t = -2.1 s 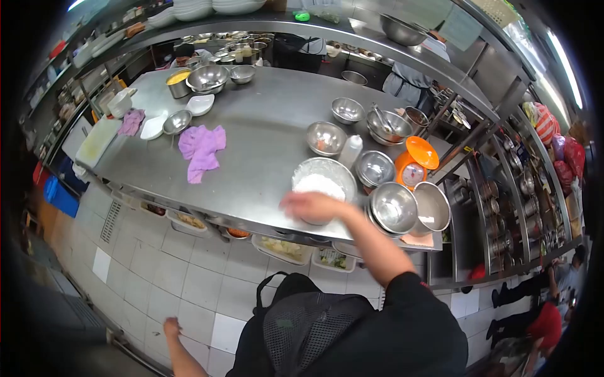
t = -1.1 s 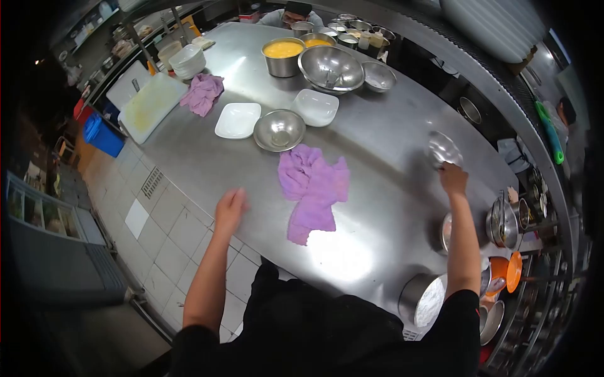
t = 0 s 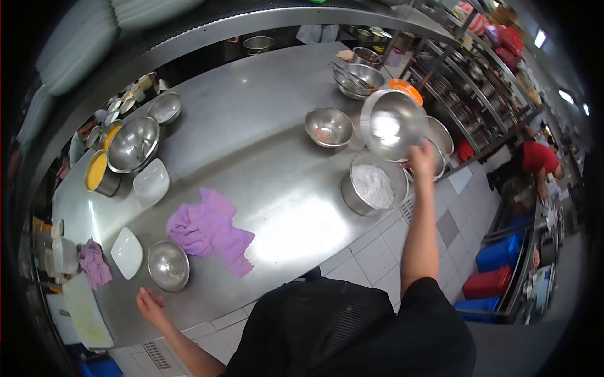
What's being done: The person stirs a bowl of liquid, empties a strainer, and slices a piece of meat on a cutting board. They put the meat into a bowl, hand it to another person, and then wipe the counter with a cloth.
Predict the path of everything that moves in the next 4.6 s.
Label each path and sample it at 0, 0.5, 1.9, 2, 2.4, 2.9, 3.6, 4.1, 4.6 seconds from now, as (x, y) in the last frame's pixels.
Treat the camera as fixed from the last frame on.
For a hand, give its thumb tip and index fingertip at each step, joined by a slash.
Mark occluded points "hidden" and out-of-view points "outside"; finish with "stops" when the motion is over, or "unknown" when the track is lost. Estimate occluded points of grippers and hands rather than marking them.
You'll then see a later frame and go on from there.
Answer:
empty steel bowl: (393, 124) (428, 158) stops
small steel bowl: (168, 265) (168, 265) (168, 265) (168, 265) (168, 265) (168, 265) (168, 265) (168, 265) (148, 311)
round metal strainer with flour: (165, 107) (165, 107) (317, 135) (300, 142) (226, 168) stops
steel bowl with pink residue: (328, 126) (328, 126) (317, 137) (299, 145) hidden hidden hidden hidden hidden
white square dish: (151, 182) (151, 182) (151, 182) (151, 182) (151, 182) (150, 184) (261, 95) (321, 101) (325, 104)
left hand: (141, 288)/(146, 288) (197, 169)/(195, 170) (298, 136)/(298, 139) (278, 145)/(276, 146) (188, 197)/(193, 201) (130, 297)/(134, 294) (127, 242)/(125, 238) (152, 299)/(157, 299) (149, 329)/(149, 329)
right hand: (410, 149)/(412, 141) (446, 165)/(458, 167) (402, 185)/(408, 172) (395, 176)/(398, 163) (252, 173)/(246, 159) (165, 197)/(161, 191) (275, 102)/(278, 94) (325, 106)/(325, 99) (195, 242)/(189, 214)

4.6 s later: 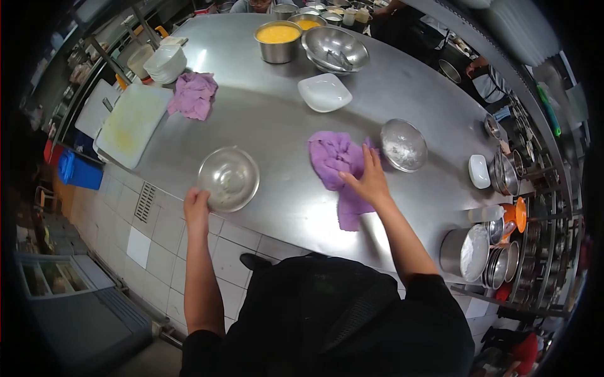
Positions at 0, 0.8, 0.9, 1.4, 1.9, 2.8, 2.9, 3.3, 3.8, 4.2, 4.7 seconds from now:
small steel bowl: (228, 179) (131, 273) (127, 273) (120, 231) (106, 171) (95, 191) (96, 193) (90, 197) (103, 254) (85, 218) (92, 227)
purple cloth: (343, 172) (154, 188) (153, 156) (211, 109) (245, 46) (241, 84) (241, 105) (160, 165) (145, 99) (76, 163) (126, 134)
left hand: (205, 193)/(206, 193) (132, 289)/(132, 289) (129, 288)/(129, 288) (118, 247)/(117, 249) (100, 189)/(98, 189) (92, 208)/(91, 208) (93, 208)/(92, 209) (89, 209)/(87, 212) (99, 262)/(101, 263) (83, 230)/(84, 231) (94, 226)/(96, 229)
right hand: (347, 171)/(363, 148) (143, 174)/(139, 167) (149, 148)/(147, 140) (205, 97)/(217, 89) (236, 37)/(247, 33) (239, 87)/(238, 82) (235, 112)/(238, 105) (149, 159)/(156, 147) (136, 108)/(139, 97) (78, 156)/(78, 149) (113, 150)/(119, 138)

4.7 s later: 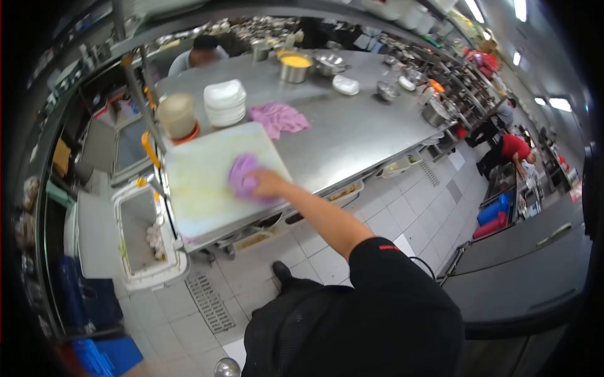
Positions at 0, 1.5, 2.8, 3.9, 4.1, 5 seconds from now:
small steel bowl: (226, 369) (343, 123) (365, 209) hidden hidden hidden
round metal strainer with flour: (387, 90) (387, 90) (387, 90) (387, 90) (387, 89) (323, 193)
purple cloth: (247, 176) (397, 117) stops
left hand: (226, 367)/(229, 367) (333, 123)/(332, 126) (368, 220)/(366, 222) (345, 225)/(340, 230) (384, 271)/(379, 278) (361, 295)/(359, 295)
right hand: (253, 196)/(246, 183) (397, 121)/(398, 115) (393, 122)/(389, 113) (396, 117)/(392, 111) (398, 95)/(397, 99) (341, 173)/(338, 172)

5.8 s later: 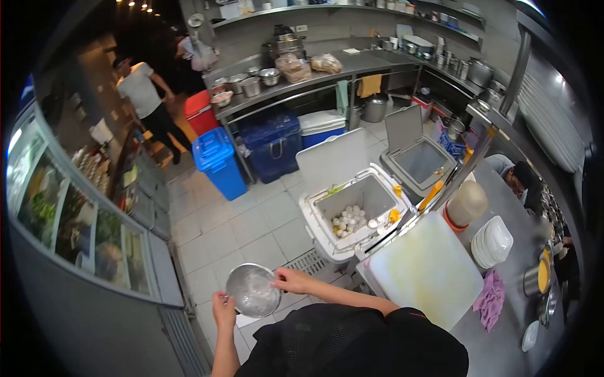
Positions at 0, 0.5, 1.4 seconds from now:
round metal strainer with flour: (253, 290) (236, 169) (299, 91)
left hand: (232, 299)/(226, 295) (221, 178)/(222, 178) (291, 97)/(292, 97)
right hand: (273, 284)/(281, 282) (256, 170)/(258, 169) (309, 87)/(311, 89)

